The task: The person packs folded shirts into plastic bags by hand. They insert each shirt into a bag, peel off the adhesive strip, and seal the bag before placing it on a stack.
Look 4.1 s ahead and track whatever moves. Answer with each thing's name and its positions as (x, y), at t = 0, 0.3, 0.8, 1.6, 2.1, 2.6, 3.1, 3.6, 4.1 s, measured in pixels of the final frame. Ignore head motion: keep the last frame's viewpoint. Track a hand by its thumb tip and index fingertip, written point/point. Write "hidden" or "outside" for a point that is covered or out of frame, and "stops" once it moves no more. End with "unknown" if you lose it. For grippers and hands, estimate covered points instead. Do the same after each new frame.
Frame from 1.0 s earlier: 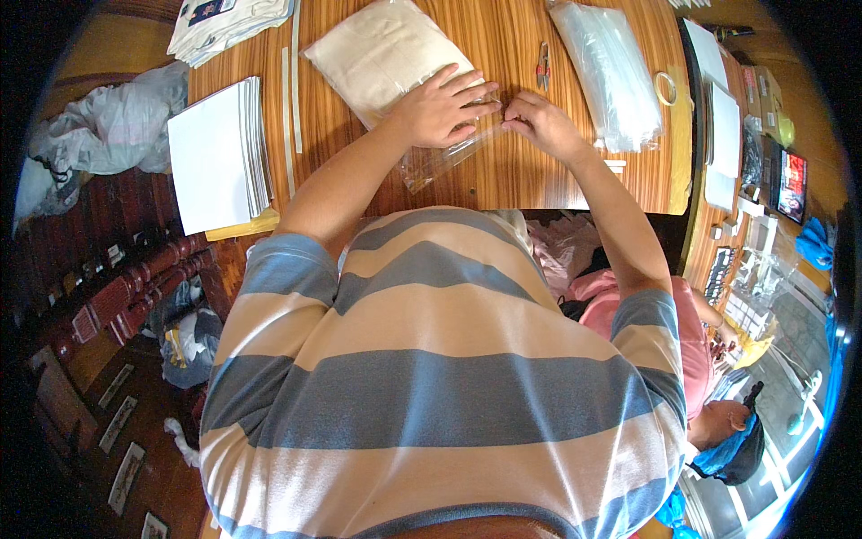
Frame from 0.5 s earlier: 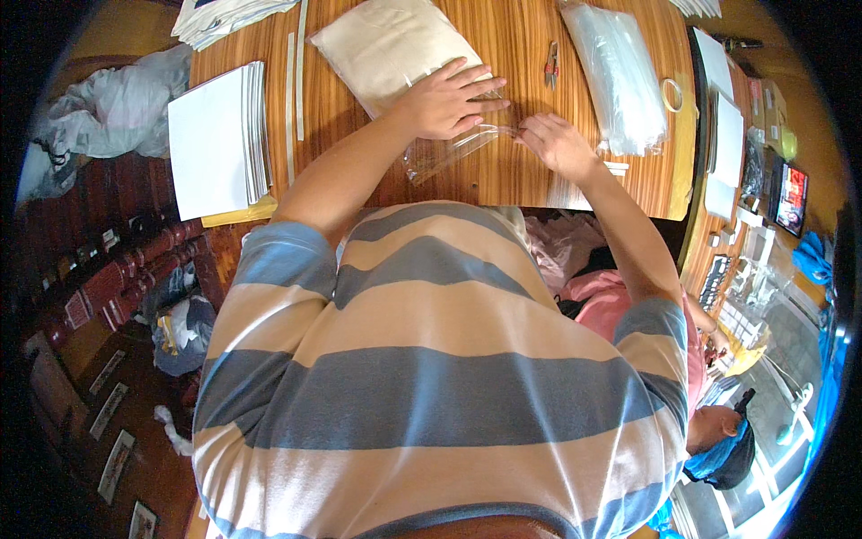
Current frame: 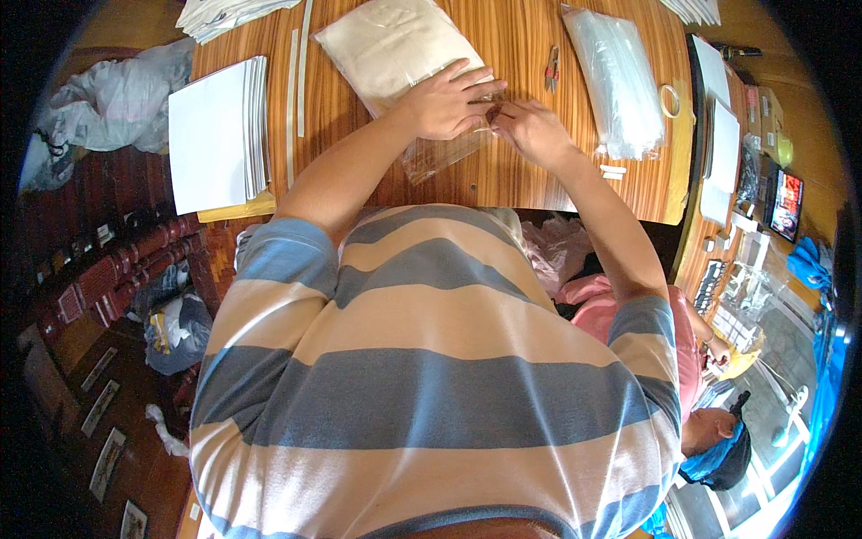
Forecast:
folded cream shirt in clear plastic bag: (403, 62) (402, 64) (409, 59) (409, 64) (414, 63) (416, 65) (422, 95) (420, 83) (417, 77)
right hand: (501, 134)/(499, 122) (517, 150)/(510, 140) (488, 146)/(487, 134) (472, 172)/(461, 158) (439, 184)/(436, 162) (456, 211)/(442, 182) (486, 219)/(475, 203) (490, 101)/(483, 108) (483, 79)/(483, 97)

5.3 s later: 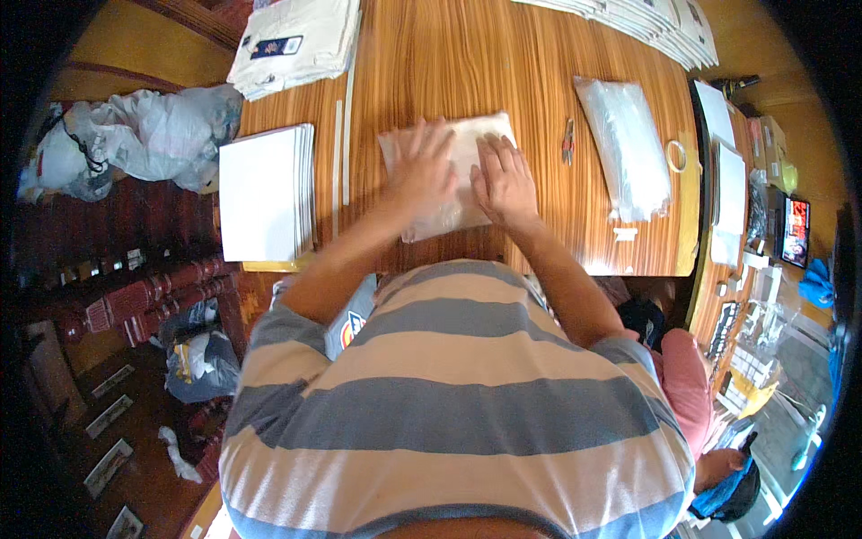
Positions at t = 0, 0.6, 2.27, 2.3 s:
folded cream shirt in clear plastic bag: (453, 175) (456, 184) (490, 121) (486, 130)
left hand: (452, 174)/(458, 132) (468, 199)/(465, 161) (370, 162)/(424, 148) (393, 162)/(430, 157)
right hand: (468, 173)/(482, 138) (444, 183)/(474, 141) (492, 216)/(480, 195) (489, 218)/(479, 197)

